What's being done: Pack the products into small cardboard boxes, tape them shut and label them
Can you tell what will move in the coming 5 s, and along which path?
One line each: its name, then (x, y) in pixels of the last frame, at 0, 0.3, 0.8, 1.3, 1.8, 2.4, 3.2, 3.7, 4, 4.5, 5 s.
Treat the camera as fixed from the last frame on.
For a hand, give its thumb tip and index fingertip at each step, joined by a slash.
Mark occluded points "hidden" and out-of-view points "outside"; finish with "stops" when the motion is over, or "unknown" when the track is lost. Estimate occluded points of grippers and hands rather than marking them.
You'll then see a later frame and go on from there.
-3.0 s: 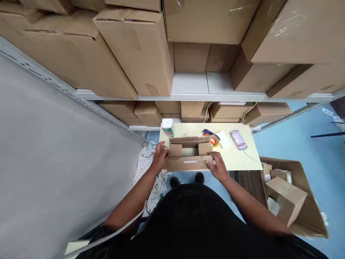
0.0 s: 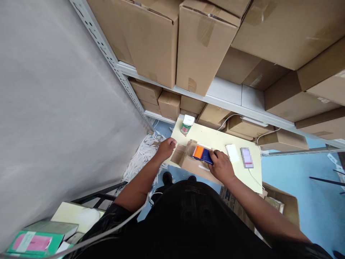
small cardboard box: (195, 162) (195, 162) (211, 168) (216, 165) (220, 165) (221, 164) (228, 164) stops
blue and orange tape dispenser: (203, 155) (203, 159) (214, 162) (212, 163) (210, 161) (226, 166) (250, 175) (241, 180) (241, 175) (249, 175) (243, 171)
left hand: (175, 143)/(177, 145) (176, 152)/(178, 154) (190, 156)/(189, 157) (196, 169)/(202, 154) (202, 171)/(206, 152) (204, 170)/(207, 150) (204, 169)/(207, 149) stops
right hand: (209, 162)/(207, 152) (210, 165)/(208, 156) (217, 169)/(219, 158) (215, 168)/(218, 158) (215, 167)/(214, 158) (233, 174)/(230, 164) (254, 181)/(251, 172) (243, 181)/(242, 173) (243, 178)/(243, 170) (254, 180)/(252, 172) (249, 173)/(244, 170)

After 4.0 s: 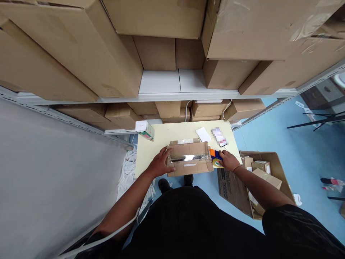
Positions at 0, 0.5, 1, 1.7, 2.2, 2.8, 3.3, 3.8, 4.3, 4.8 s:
small cardboard box: (189, 158) (190, 159) (189, 160) (189, 160) (192, 157) (189, 159) (176, 170) (175, 159) (184, 155) (181, 157)
blue and orange tape dispenser: (217, 158) (223, 155) (215, 155) (227, 155) (216, 155) stops
left hand: (174, 170)/(172, 149) (175, 170)/(172, 149) (176, 170)/(172, 149) (175, 169)/(172, 148) (174, 162)/(166, 147) (170, 160)/(169, 152) (157, 168)/(159, 158) (157, 170)/(157, 160) (167, 152)/(167, 151) (156, 165)/(159, 159)
right hand: (219, 161)/(218, 152) (229, 158)/(226, 151) (219, 155)/(215, 154) (225, 157)/(225, 153) (218, 156)/(219, 154) (206, 156)/(206, 160) (201, 162)/(202, 165) (204, 167)/(198, 164) (201, 146)/(199, 148) (208, 155)/(202, 153)

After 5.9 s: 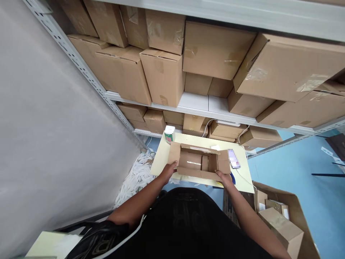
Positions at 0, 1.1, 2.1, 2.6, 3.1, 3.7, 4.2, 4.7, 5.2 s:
small cardboard box: (198, 162) (151, 253) outside outside outside outside (140, 246) (184, 175) (188, 155)
crumpled white paper: hidden hidden hidden hidden hidden outside (129, 250) (177, 176) (186, 158)
left hand: (178, 160)/(179, 160) outside outside unknown

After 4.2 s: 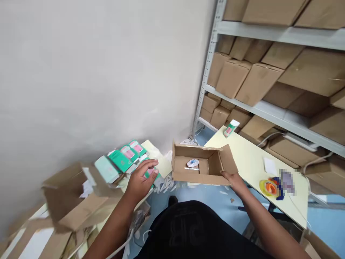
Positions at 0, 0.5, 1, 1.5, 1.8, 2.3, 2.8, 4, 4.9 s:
small cardboard box: (201, 165) (236, 152) (246, 140) (243, 136) (243, 136) (243, 136) (243, 136) (241, 138) (242, 144)
green and pink product carton: (231, 128) (231, 128) (231, 128) (231, 127) (229, 123) (253, 117) (242, 138) (238, 140) (239, 143)
crumpled white paper: (192, 163) (229, 151) (243, 142) (242, 137) stops
left hand: (156, 171)/(158, 165) (192, 143)/(193, 141) (239, 123)/(236, 123) (238, 125)/(235, 119) (236, 121)/(233, 115) (249, 108)/(244, 106) (236, 132)/(234, 130) (228, 134)/(233, 124) (226, 135)/(224, 126)
right hand: (221, 171)/(221, 170) (249, 160)/(249, 163) (257, 151)/(254, 153) (275, 158)/(274, 159) (270, 153)/(268, 155) (271, 127)/(268, 131) (254, 142)/(254, 144) (256, 150)/(257, 153) (258, 149)/(256, 152)

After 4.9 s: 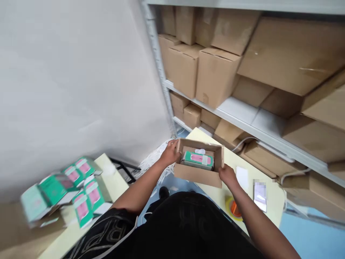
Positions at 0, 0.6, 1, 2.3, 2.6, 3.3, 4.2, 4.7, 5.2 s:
small cardboard box: (199, 163) (166, 181) (120, 205) (66, 237) (62, 242) (65, 237) (81, 219) (171, 185) (198, 164)
green and pink product carton: (198, 160) (165, 179) (127, 199) (95, 219) (94, 224) (99, 217) (119, 197) (179, 176) (200, 165)
crumpled white paper: (200, 151) (155, 177) (109, 205) (55, 225) (51, 232) hidden hidden (176, 175) (202, 159)
crumpled white paper: hidden hidden hidden hidden hidden outside (77, 209) (177, 185) (203, 163)
left hand: (180, 153)/(179, 140) (85, 232)/(88, 221) outside unknown
right hand: (220, 167)/(219, 169) (181, 178)/(184, 181) (133, 203)/(141, 202) (75, 220)/(84, 221) (69, 228)/(81, 227) (78, 218)/(83, 222) (119, 216)/(121, 219) (195, 198)/(195, 200) (213, 183)/(216, 176)

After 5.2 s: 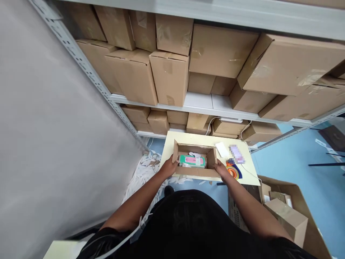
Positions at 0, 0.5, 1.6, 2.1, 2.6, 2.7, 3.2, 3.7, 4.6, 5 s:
small cardboard box: (195, 160) (197, 150) (196, 149) (196, 150) (196, 150) (196, 150) (195, 148) (191, 150) stops
blue and orange tape dispenser: (233, 170) (233, 170) (233, 170) (230, 170) (229, 171) (231, 169) (205, 145) (195, 146) (194, 144) (197, 144)
crumpled white paper: (195, 154) (193, 145) hidden hidden hidden hidden hidden hidden hidden hidden
crumpled white paper: (198, 157) (197, 150) hidden hidden hidden hidden hidden hidden hidden hidden
left hand: (177, 161)/(177, 154) (182, 143)/(181, 133) (184, 141)/(184, 140) (184, 148)/(184, 148) (190, 152)/(193, 152) (191, 151)/(193, 150) (188, 136)/(192, 144) (186, 138)/(188, 143) (183, 139)/(183, 143) (176, 139)/(176, 142)
right hand: (214, 166)/(211, 160) (218, 155)/(224, 149) (207, 152)/(211, 147) (233, 166)/(237, 163) (233, 168)/(234, 167) (234, 166)/(236, 164) (211, 146)/(206, 134) (200, 147)/(194, 136) (200, 145)/(192, 135) (204, 144)/(196, 134)

